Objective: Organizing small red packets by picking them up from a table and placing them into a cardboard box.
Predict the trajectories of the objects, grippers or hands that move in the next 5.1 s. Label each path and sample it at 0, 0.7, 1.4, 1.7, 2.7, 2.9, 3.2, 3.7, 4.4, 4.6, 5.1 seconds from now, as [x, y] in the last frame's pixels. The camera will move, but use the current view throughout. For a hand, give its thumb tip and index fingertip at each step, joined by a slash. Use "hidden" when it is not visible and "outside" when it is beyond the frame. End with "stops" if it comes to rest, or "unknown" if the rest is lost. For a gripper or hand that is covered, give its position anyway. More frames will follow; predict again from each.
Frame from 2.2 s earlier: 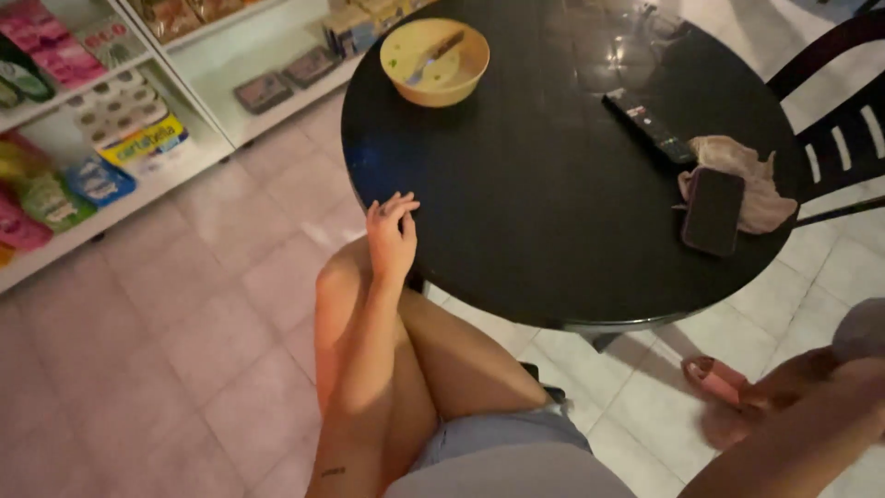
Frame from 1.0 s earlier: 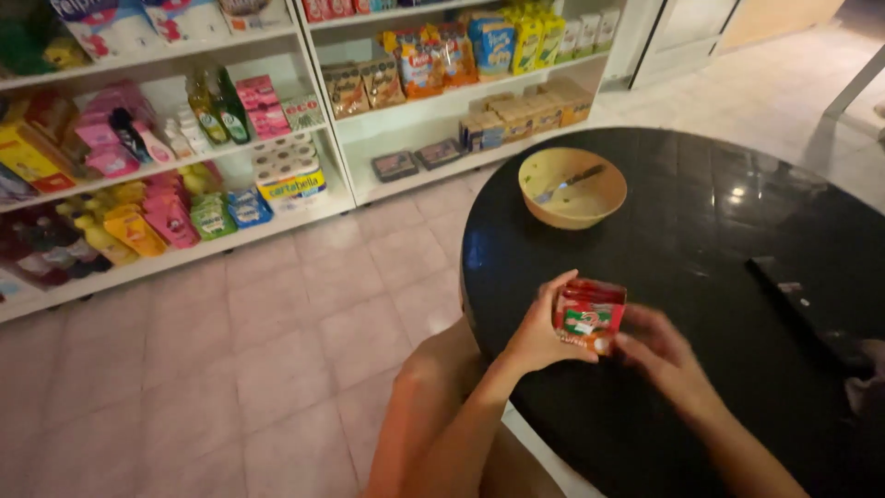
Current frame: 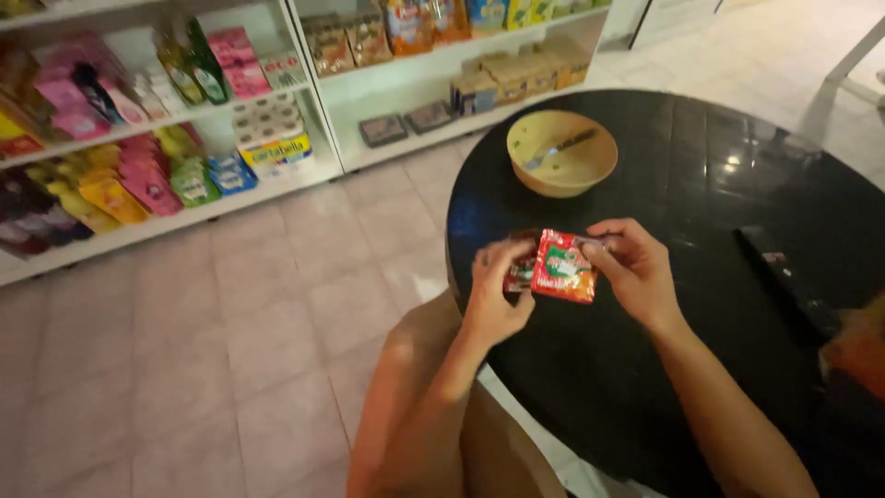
small red cardboard box: [521, 263] [550, 250] stops
red packet: [564, 266] [559, 264] [559, 259] [549, 265] [598, 315] [588, 345] [592, 357] [595, 365] stops
red packet: hidden hidden hidden hidden hidden hidden [547, 259] [569, 282] [553, 300] [553, 299] [541, 288]
left hand: [532, 289]/[534, 245] [539, 278]/[548, 295] [533, 273]/[541, 289] [556, 289]/[550, 300] [523, 275]/[540, 268] [537, 275]/[549, 265] [537, 261]/[542, 254] [566, 300]/[555, 290] [583, 322]/[573, 311] [586, 319]/[578, 308] [575, 304]/[571, 296]
right hand: [585, 249]/[590, 231] [583, 252]/[587, 235] [571, 275]/[586, 235] [560, 284]/[570, 249] [605, 307]/[595, 285] [586, 328]/[580, 318] [589, 339]/[603, 314] [592, 277]/[590, 281] [576, 295]/[578, 300] [586, 295]/[580, 299] [570, 280]/[567, 281]

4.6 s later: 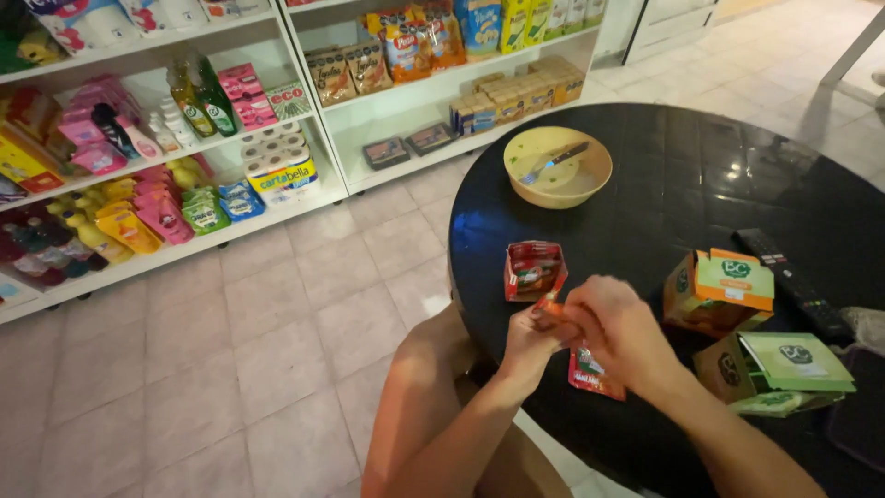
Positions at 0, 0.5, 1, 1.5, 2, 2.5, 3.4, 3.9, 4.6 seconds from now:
red packet: [552, 304] [537, 294] [565, 320] [563, 304] [561, 308] [561, 302] [602, 271] [587, 289] [581, 287]
red packet: hidden hidden hidden hidden hidden hidden hidden [546, 262] [573, 296]
left hand: [586, 323]/[577, 312] [573, 308]/[569, 300] [590, 339]/[572, 342] [587, 327]/[574, 332] [575, 330]/[569, 344] [564, 316]/[565, 332] [527, 271]/[534, 261] [533, 259]/[535, 258] [578, 311]/[571, 306]
right hand: [583, 299]/[578, 302] [566, 284]/[563, 285] [574, 322]/[566, 282] [588, 310]/[589, 280] [578, 323]/[575, 295] [574, 314]/[571, 286] [612, 283]/[615, 244] [597, 299]/[609, 264] [584, 281]/[587, 280]

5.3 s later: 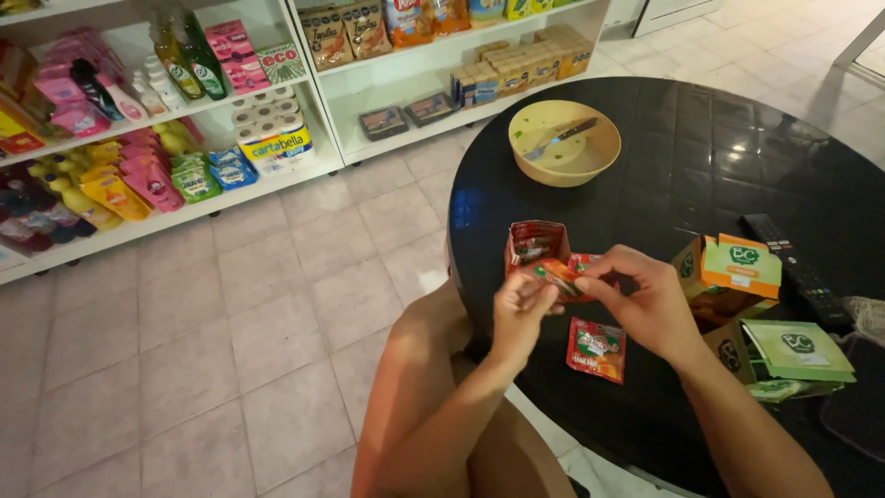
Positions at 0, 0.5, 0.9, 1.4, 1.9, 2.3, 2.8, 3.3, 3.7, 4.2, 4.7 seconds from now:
red packet: [560, 278] [562, 290] [582, 286] [653, 226] [594, 261] [591, 269] [592, 266] stops
red packet: hidden hidden hidden hidden hidden hidden [565, 276] [580, 294] [578, 280] [562, 283] [571, 302]
left hand: [555, 286]/[550, 277] [554, 290]/[543, 275] [578, 293]/[570, 297] [533, 251]/[542, 228] [532, 254]/[543, 245] [539, 252]/[552, 246] [547, 281]/[535, 269] [585, 308]/[579, 302] [575, 296]/[574, 293] [543, 269]/[540, 265] [559, 285]/[545, 261]
right hand: [577, 282]/[583, 278] [571, 290]/[574, 265] [587, 280]/[598, 252] [677, 220]/[699, 189] [599, 259]/[597, 235] [596, 262]/[604, 238] [576, 280]/[594, 286] [581, 281]/[590, 281] [589, 267]/[595, 267] [568, 304]/[568, 283] [586, 280]/[582, 277]

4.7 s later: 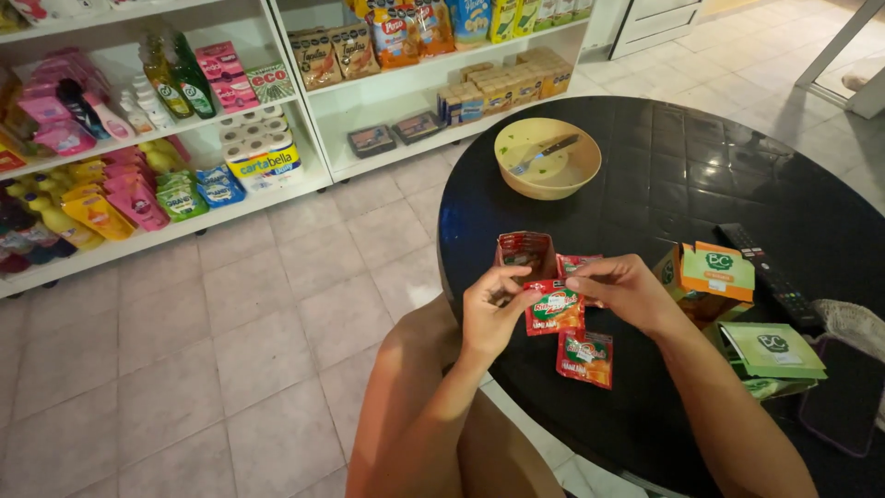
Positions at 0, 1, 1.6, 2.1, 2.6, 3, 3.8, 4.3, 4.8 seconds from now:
red packet: [555, 306] [583, 315] [589, 316] [594, 328] stops
red packet: hidden hidden hidden [557, 274] [551, 301] [541, 296] [562, 285] [564, 283] [560, 275]
left hand: [543, 291]/[529, 268] [538, 268]/[539, 252] [532, 252]/[535, 250] [538, 278]/[537, 275] [575, 315]/[569, 307] [568, 308]/[562, 302] [569, 314]/[562, 301] [576, 316]/[569, 303] [573, 311]/[572, 303]
right hand: [568, 286]/[565, 284] [581, 339]/[585, 313] [571, 302]/[582, 289] [568, 288]/[575, 278] [561, 297]/[573, 294] [550, 302]/[568, 303] [581, 277]/[589, 276] [585, 272]/[591, 274] [583, 273]/[584, 256]

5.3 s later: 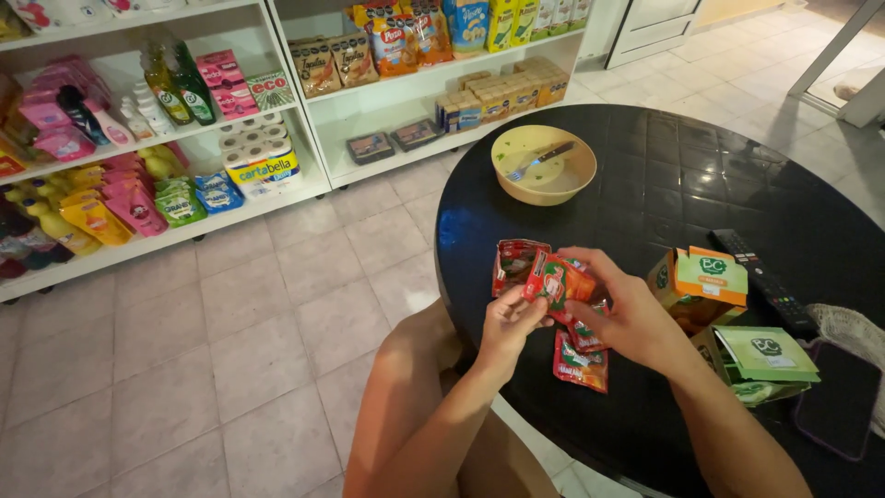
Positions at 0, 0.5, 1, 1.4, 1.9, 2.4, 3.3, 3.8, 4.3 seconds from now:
red packet: [559, 285] [557, 290] [560, 292] [591, 278] [592, 290] [591, 294] [590, 283] stops
left hand: [548, 296]/[549, 286] [552, 300]/[550, 289] [562, 306]/[556, 298] [533, 266]/[530, 245] [519, 264]/[528, 241] [530, 253]/[535, 253] [581, 321]/[572, 310] [570, 320]/[564, 308] [573, 324]/[567, 313]
right hand: [566, 310]/[559, 250] [563, 309]/[550, 265] [568, 293]/[564, 272] [601, 285]/[612, 262] [608, 291]/[625, 257] [590, 292]/[598, 265] [583, 298]/[590, 301] [572, 308]/[582, 316] [583, 303]/[590, 307]

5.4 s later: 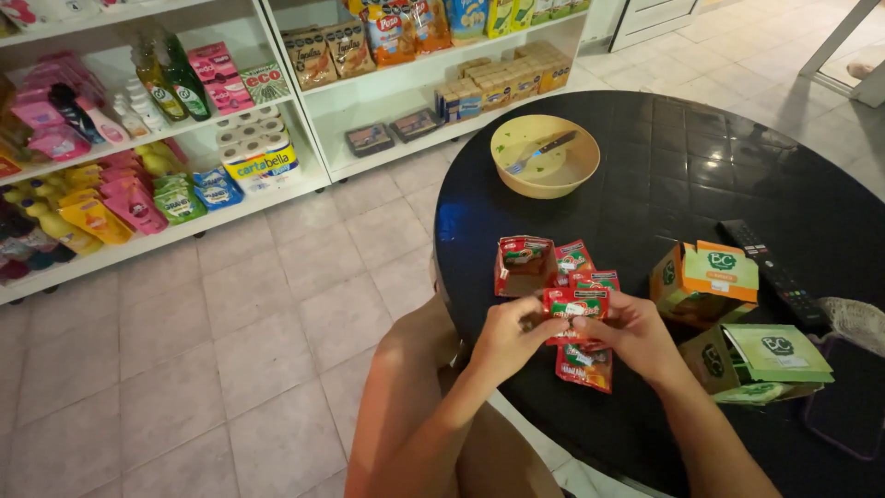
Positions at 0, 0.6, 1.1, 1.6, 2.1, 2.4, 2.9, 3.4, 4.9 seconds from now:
red packet: [575, 314] [582, 315] [613, 319] [609, 326] [605, 328] [599, 330] [588, 339] stops
red packet: hidden hidden hidden hidden hidden hidden [573, 290] [583, 319] [562, 295]
left hand: [572, 323]/[551, 323] [583, 326]/[558, 339] [525, 251]/[530, 226] [519, 253]/[526, 231] [534, 250]/[526, 251] [535, 251]/[528, 248] [556, 277]/[550, 276] [590, 343]/[580, 333] [534, 300]/[528, 300]
right hand: [566, 325]/[569, 306] [585, 315]/[591, 291] [616, 317]/[623, 282] [611, 325]/[626, 300] [603, 319]/[622, 297] [601, 315]/[617, 295] [561, 322]/[572, 306] [593, 306]/[604, 316] [563, 321]/[574, 307]

